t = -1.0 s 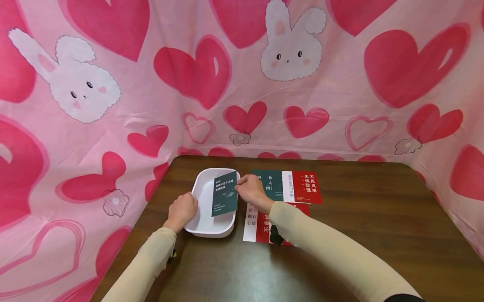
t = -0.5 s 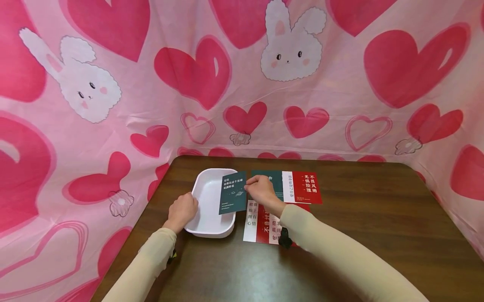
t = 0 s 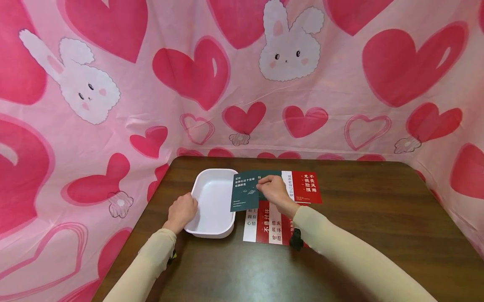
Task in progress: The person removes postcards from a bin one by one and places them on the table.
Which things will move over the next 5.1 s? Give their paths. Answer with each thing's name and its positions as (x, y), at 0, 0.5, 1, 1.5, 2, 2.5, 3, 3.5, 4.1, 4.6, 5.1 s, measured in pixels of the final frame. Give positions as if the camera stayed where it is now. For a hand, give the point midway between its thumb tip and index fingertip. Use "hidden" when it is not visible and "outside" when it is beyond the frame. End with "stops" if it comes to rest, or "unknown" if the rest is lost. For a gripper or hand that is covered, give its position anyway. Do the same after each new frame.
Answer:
dark green postcard with white text: (245, 191) (256, 191) (270, 196) (283, 202) (296, 210) (307, 218) (310, 223) (311, 225) stops
left hand: (192, 205) (191, 204) (191, 204) (191, 204) (191, 202) (190, 201) (191, 200) (190, 200) (174, 182) (181, 185) (185, 185)
right hand: (257, 185) (268, 185) (284, 190) (297, 198) (310, 206) (322, 214) (327, 222) stops

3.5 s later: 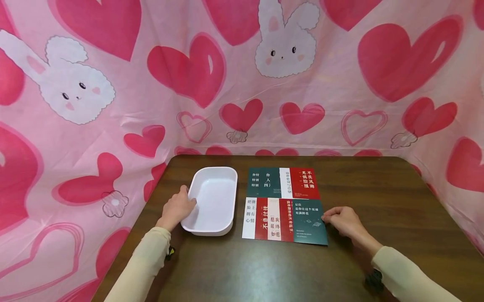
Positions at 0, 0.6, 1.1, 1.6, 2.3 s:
left hand: (189, 198) (172, 181) (179, 184) (183, 184) (184, 187)

